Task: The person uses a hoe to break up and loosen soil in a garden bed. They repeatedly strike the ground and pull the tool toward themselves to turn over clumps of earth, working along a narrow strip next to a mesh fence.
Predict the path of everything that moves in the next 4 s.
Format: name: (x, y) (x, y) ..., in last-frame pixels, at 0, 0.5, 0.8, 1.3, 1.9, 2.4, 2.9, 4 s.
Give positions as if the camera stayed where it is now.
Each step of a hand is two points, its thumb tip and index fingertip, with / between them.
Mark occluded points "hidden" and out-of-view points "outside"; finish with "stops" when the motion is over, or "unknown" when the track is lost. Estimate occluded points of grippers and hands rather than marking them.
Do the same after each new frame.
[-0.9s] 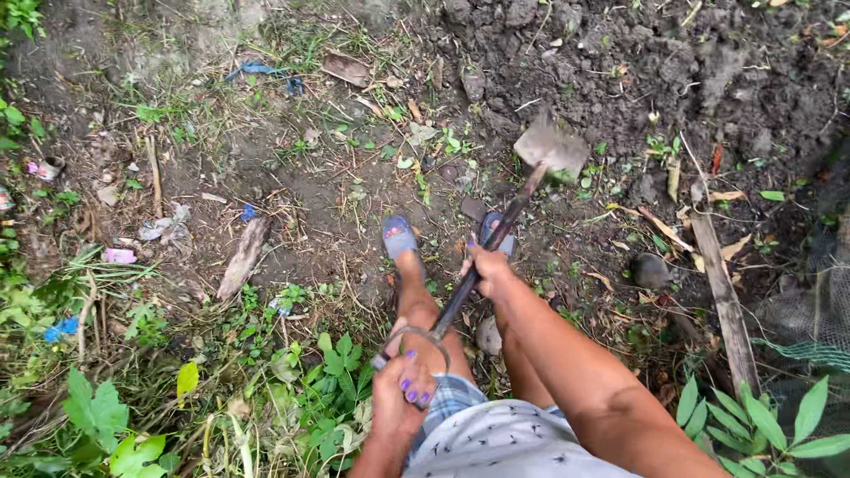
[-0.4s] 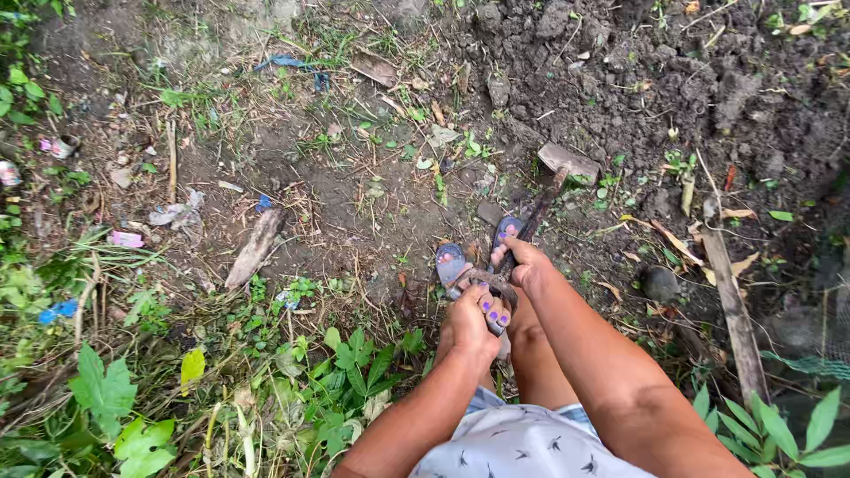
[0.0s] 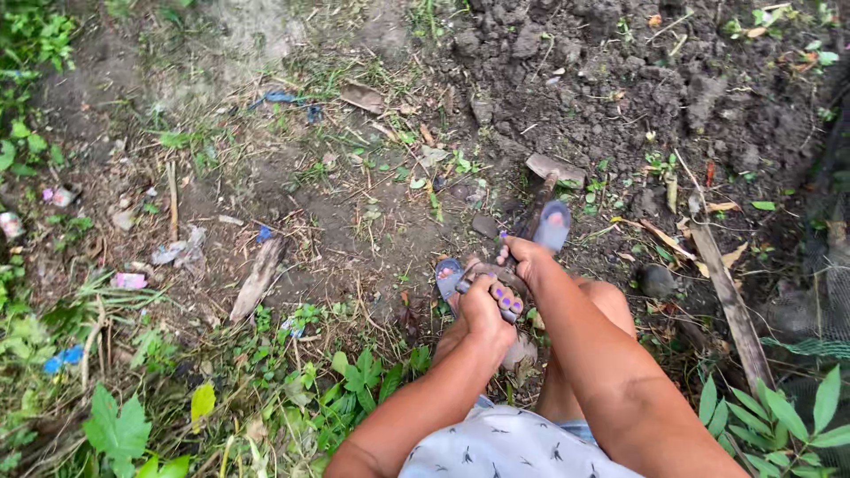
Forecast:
metal shovel with dark shaft and D-grip: (523, 223) (534, 217) (554, 236) (522, 189) (588, 136) (519, 195) (481, 192) (478, 181)
left hand: (490, 274)/(490, 289) (490, 269)/(487, 287) (533, 324)/(534, 341) (477, 253)/(478, 261) (602, 187)/(580, 175) (478, 292)/(460, 258) (454, 260)/(451, 260) (454, 239)/(442, 230)
right hand: (497, 233)/(496, 240) (493, 234)/(491, 240) (523, 282)/(529, 283) (492, 226)/(492, 234) (567, 146)/(579, 150) (501, 208)/(503, 216) (467, 230)/(466, 235) (467, 217)/(465, 218)

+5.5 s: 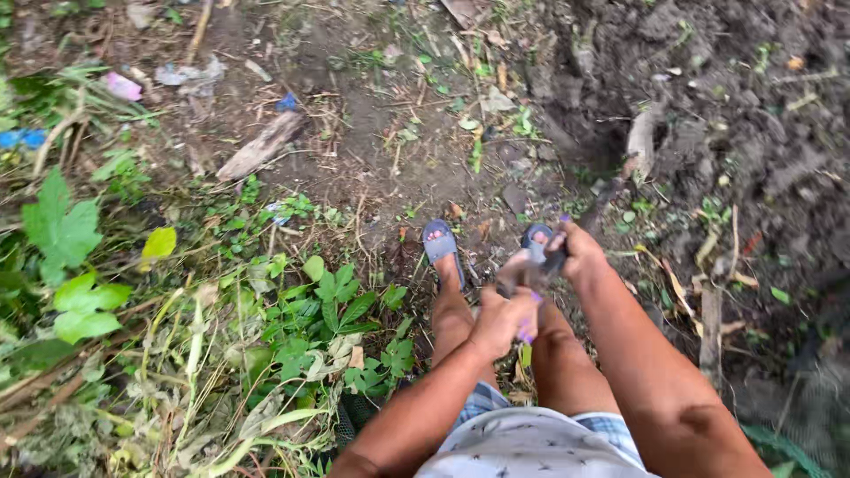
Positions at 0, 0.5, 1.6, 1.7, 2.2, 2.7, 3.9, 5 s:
metal shovel with dark shaft and D-grip: (584, 218) (553, 243) (573, 232) (567, 237) (528, 223) (557, 234) (637, 316) (655, 335)
left hand: (540, 301)/(530, 311) (492, 314)/(482, 321) (513, 292)/(504, 292) (509, 293)/(502, 294) (446, 279)/(444, 292) (503, 290)/(496, 296) (574, 385)/(563, 398) (613, 416)/(607, 439)
right hand: (565, 219)/(563, 231) (516, 257)/(517, 257) (525, 251)/(524, 249) (523, 250)/(520, 250) (481, 262)/(489, 263) (541, 220)/(533, 230) (586, 303)/(583, 308) (594, 331)/(596, 335)

